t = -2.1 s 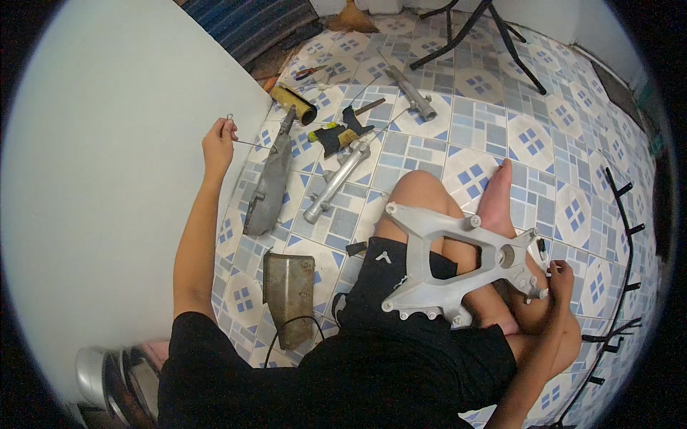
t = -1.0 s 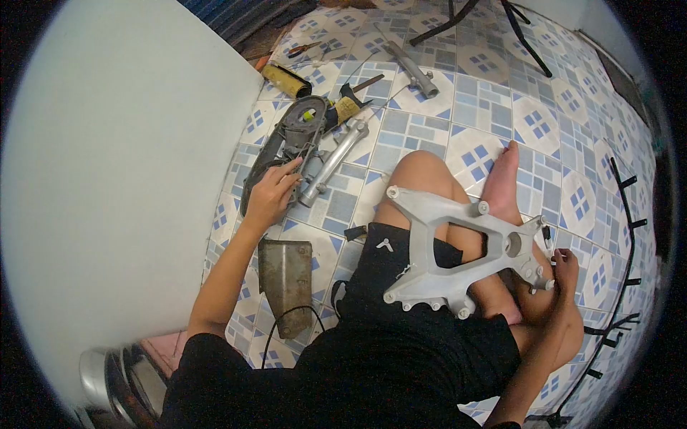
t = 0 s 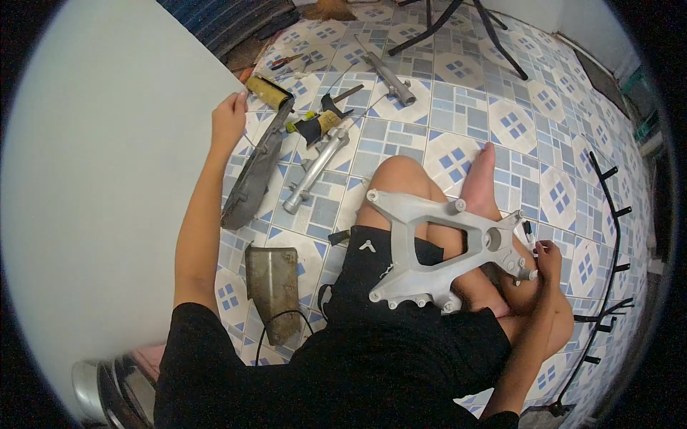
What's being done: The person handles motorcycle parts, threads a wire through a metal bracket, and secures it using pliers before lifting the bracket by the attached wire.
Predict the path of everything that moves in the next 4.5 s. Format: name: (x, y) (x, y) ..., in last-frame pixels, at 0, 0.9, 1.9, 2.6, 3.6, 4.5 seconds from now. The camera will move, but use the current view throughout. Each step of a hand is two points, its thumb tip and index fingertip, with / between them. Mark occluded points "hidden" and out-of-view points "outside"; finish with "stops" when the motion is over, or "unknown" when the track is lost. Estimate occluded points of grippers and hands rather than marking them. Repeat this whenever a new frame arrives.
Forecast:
dark gray transmission cover with wire hook: (255, 172) (264, 164) (298, 148) stops
silver fork tube with wire hook: (317, 169) (317, 169) (317, 169) (329, 172) (433, 145) (552, 179)
left hand: (243, 92)/(241, 107) (275, 89)/(272, 102) (338, 171)/(334, 149) (332, 173)/(320, 164) (421, 108)/(423, 123) (546, 156)/(531, 159)
right hand: (538, 243)/(538, 245) (539, 245)/(538, 247) (535, 243)/(534, 245) (535, 241)/(534, 244) (538, 241)/(539, 242) (557, 218)/(557, 211)

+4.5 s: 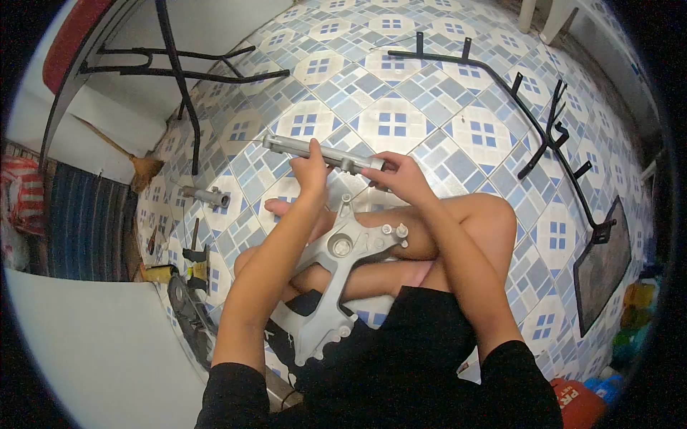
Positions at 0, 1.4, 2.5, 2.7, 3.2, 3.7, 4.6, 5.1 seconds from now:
silver fork tube with wire hook: (324, 156) (341, 171) (333, 168) (333, 170) (333, 170) (326, 171) stops
left hand: (314, 138)/(313, 150) (324, 158)/(327, 166) (308, 156)/(312, 164) (308, 159)/(312, 167) (316, 173)/(308, 156) (317, 188)/(313, 163) (309, 182)/(306, 168) (300, 180)/(295, 182)
right hand: (364, 173)/(366, 162) (378, 180)/(385, 167) (374, 172)/(376, 159) (377, 182)/(374, 164) (384, 191)/(384, 159) (374, 193)/(381, 151) (380, 200)/(377, 164) (382, 179)/(380, 173)

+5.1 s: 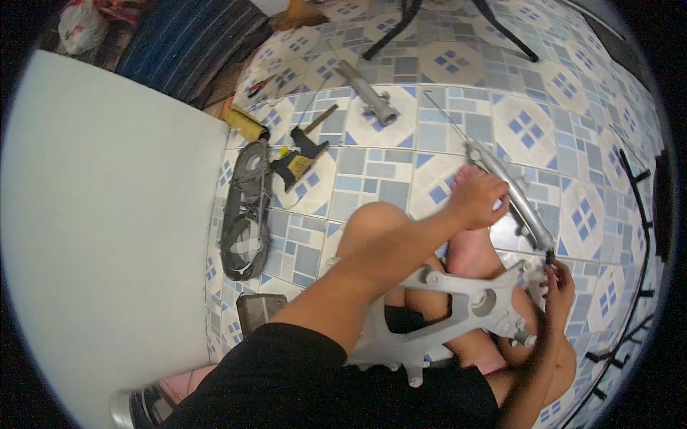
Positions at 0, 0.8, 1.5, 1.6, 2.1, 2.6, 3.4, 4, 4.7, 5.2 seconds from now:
left hand: (506, 200)/(500, 196) (505, 192)/(499, 190) (507, 196)/(502, 195) (511, 196)/(501, 194) (504, 231)/(512, 223) (510, 204)/(503, 200) stops
right hand: (551, 271)/(552, 261) (547, 270)/(544, 269) (531, 274)/(531, 271) (534, 276)/(532, 275) (528, 283)/(529, 282) (529, 285)/(532, 284) (528, 285)/(531, 285) (530, 291)/(531, 282) (529, 295)/(530, 280) (530, 287)/(531, 282)

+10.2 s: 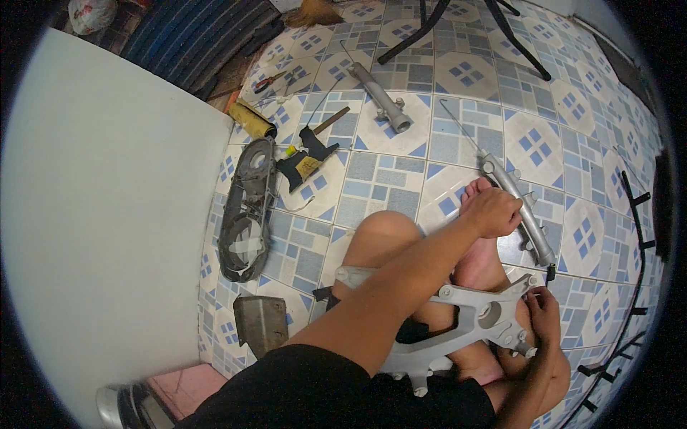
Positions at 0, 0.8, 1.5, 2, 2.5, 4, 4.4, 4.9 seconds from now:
right hand: (531, 296)/(531, 296) (531, 295)/(532, 295) (531, 295)/(531, 295) (531, 297)/(531, 296) (531, 301)/(534, 295) (541, 306)/(542, 298) (547, 334)/(546, 325) (534, 340)/(535, 333)

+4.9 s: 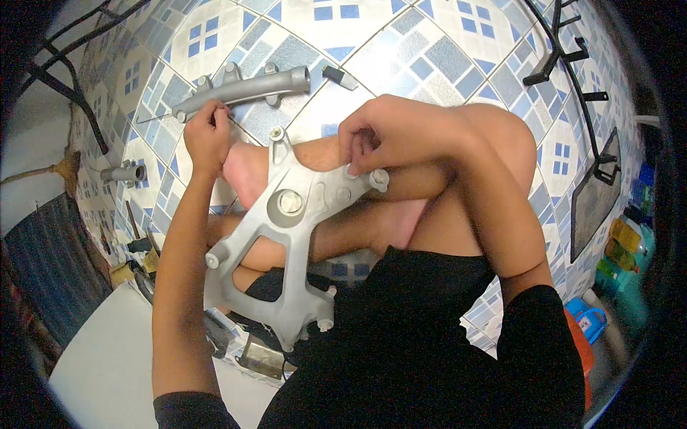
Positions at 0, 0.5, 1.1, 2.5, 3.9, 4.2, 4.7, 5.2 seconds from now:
silver swingarm bracket: (279, 231) (279, 231) (279, 231) (110, 314) (315, 362) (370, 386) (336, 381) (456, 328)
left hand: (221, 109)/(225, 111) (222, 108)/(222, 107) (217, 110)/(218, 111) (176, 379)/(166, 378) (185, 397)/(179, 383) outside outside outside
right hand: (356, 170)/(355, 160) (356, 167)/(348, 155) (345, 177)/(351, 166) (81, 376)/(109, 345) outside outside outside (340, 413)/outside

